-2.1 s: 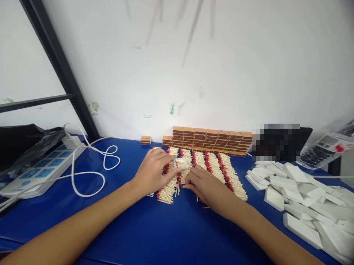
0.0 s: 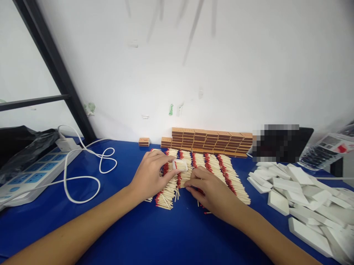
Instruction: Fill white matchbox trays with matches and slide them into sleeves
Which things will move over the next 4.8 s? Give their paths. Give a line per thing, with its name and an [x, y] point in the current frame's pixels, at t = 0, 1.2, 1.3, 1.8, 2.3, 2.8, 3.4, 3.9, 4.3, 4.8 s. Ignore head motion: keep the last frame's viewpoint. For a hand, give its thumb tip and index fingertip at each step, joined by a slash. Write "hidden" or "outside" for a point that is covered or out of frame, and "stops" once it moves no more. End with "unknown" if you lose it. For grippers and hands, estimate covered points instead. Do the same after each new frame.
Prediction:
white matchbox tray: [180, 166] [182, 168] [185, 171] [188, 175] [182, 162] [181, 165] [189, 175] [190, 177] [188, 175] [182, 167]
red-tipped match: hidden hidden hidden hidden hidden [187, 191] [190, 173] hidden hidden hidden
left hand: [180, 171]/[176, 160] [181, 175]/[178, 163] [183, 179]/[180, 165] [188, 185]/[185, 169] [180, 169]/[175, 159] [180, 171]/[175, 159] [189, 185]/[185, 169] [189, 185]/[186, 170] [187, 184]/[185, 169] [182, 172]/[177, 162]
right hand: [188, 185]/[186, 192] [195, 174]/[196, 178] [197, 171]/[197, 175] [194, 174]/[194, 178] [189, 186]/[187, 189] [189, 187]/[192, 192] [195, 172]/[195, 176] [194, 174]/[194, 176] [195, 173]/[195, 177] [191, 182]/[192, 183]

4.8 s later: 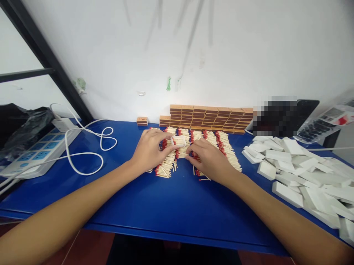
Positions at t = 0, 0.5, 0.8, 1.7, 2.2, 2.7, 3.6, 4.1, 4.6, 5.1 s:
white matchbox tray: [179, 141] [178, 140] [179, 142] [186, 152] [180, 141] [178, 140] [178, 141] [178, 141] [181, 142] [181, 143]
red-tipped match: hidden hidden hidden hidden hidden hidden [193, 169] [192, 168] [186, 167] [180, 166]
left hand: [178, 147]/[174, 137] [178, 147]/[173, 136] [178, 148]/[174, 138] [184, 160]/[183, 147] [178, 148]/[175, 138] [176, 145]/[173, 136] [178, 146]/[174, 136] stops
right hand: [187, 155]/[188, 156] [189, 153]/[192, 157] [191, 149]/[193, 151] [188, 152]/[191, 153] [192, 149]/[194, 151] [190, 159]/[192, 163] [198, 163]/[203, 170] [196, 166]/[199, 172] [191, 168]/[193, 172] [184, 167]/[186, 170]

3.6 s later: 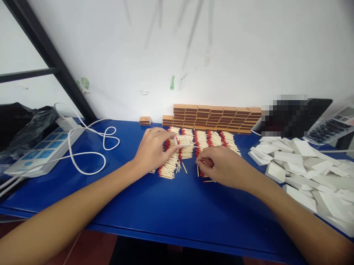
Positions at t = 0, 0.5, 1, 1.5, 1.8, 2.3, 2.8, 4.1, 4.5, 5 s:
white matchbox tray: [183, 141] [183, 141] [185, 142] [185, 143] [186, 143] [193, 151] [192, 150] [193, 152] [193, 151] [184, 141]
red-tipped match: [198, 170] [197, 169] [190, 168] [184, 167] [186, 168] [193, 149] hidden hidden hidden hidden
left hand: [182, 146]/[178, 136] [182, 147]/[178, 136] [183, 148]/[179, 138] [183, 148]/[180, 138] [183, 148]/[180, 138] [191, 159]/[189, 146] [190, 156]/[188, 145] [191, 160]/[190, 147] [190, 157]/[189, 145] [182, 146]/[178, 137]
right hand: [203, 164]/[208, 171] [201, 167]/[204, 173] [195, 169]/[198, 173] [188, 168]/[191, 171] [193, 166]/[195, 171] [197, 148]/[198, 151] [201, 146]/[203, 147] [194, 151]/[197, 149] [197, 147]/[198, 148] [190, 162]/[185, 163]

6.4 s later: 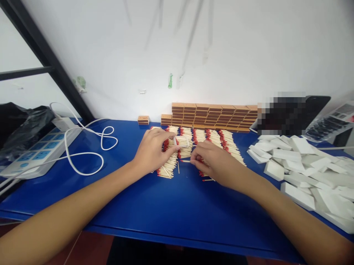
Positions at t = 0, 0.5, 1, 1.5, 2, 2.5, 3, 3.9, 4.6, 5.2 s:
white matchbox tray: [182, 141] [190, 150] [183, 142] [183, 143] [183, 143] [191, 151] [183, 142] [183, 145] [189, 149] [182, 138]
red-tipped match: [186, 161] [191, 148] hidden hidden hidden hidden hidden hidden hidden hidden
red-tipped match: hidden hidden hidden [186, 166] [187, 166] [191, 148] hidden hidden hidden hidden
left hand: [180, 147]/[177, 137] [188, 157]/[187, 145] [181, 147]/[177, 137] [181, 147]/[177, 138] [182, 148]/[177, 139] [189, 158]/[186, 146] [183, 146]/[178, 138] [183, 149]/[178, 140] [188, 157]/[186, 145] [181, 144]/[177, 137]
right hand: [195, 159]/[196, 163] [196, 149]/[197, 152] [191, 159]/[187, 162] [191, 160]/[193, 165] [192, 162]/[194, 168] [197, 148]/[198, 151] [195, 151]/[195, 155] [195, 152]/[197, 156] [195, 149]/[195, 152] [193, 154]/[192, 157]

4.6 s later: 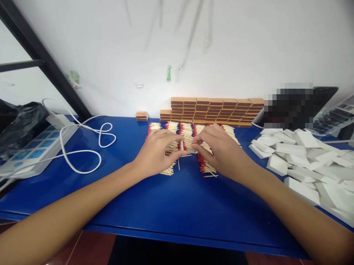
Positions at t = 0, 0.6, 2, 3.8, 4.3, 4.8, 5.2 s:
white matchbox tray: [189, 146] [181, 134] [191, 148] [193, 133] [198, 129] stops
orange matchbox sleeve: [165, 112] [165, 112] [165, 112] [165, 112] [165, 107] [180, 122] [181, 125]
left hand: [187, 154]/[185, 141] [180, 140]/[176, 133] [188, 155]/[186, 143] [159, 111]/[154, 116] [162, 107]/[158, 111] [177, 123]/[171, 127] [179, 125]/[173, 132]
right hand: [195, 145]/[194, 148] [193, 150]/[192, 154] [196, 142]/[197, 148] [195, 139]/[198, 130] [198, 135]/[200, 126] [196, 135]/[200, 128] [193, 138]/[199, 129]

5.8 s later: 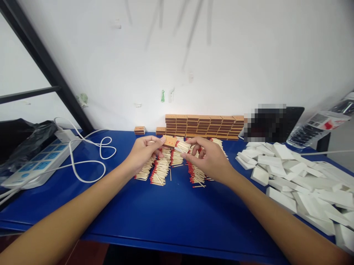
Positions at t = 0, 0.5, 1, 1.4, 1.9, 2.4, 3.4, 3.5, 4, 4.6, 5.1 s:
white matchbox tray: [183, 147] [182, 147] [181, 148] [182, 147] [185, 149] [184, 148] [174, 146] [174, 146] [168, 146] [135, 124] hidden
orange matchbox sleeve: [170, 141] [171, 142] [168, 144] [168, 143] [171, 146] [171, 146] [172, 145] [172, 145] [167, 146] [135, 123] [137, 126]
left hand: [168, 139]/[165, 145] [169, 138]/[167, 140] [175, 147]/[172, 139] [175, 149]/[172, 142] [177, 154]/[173, 142] [178, 152]/[173, 141] [177, 151]/[172, 133] [177, 151]/[174, 132] [176, 150]/[171, 138] [145, 125]/[134, 133] [146, 127]/[131, 131]
right hand: [181, 155]/[185, 146] [181, 154]/[184, 146] [181, 153]/[181, 145] [184, 147]/[182, 146] [185, 145]/[183, 146] [188, 142]/[184, 143] [174, 163]/[177, 137] [176, 160]/[178, 136] [182, 164]/[173, 142] [183, 158]/[173, 143] [185, 160]/[173, 156]

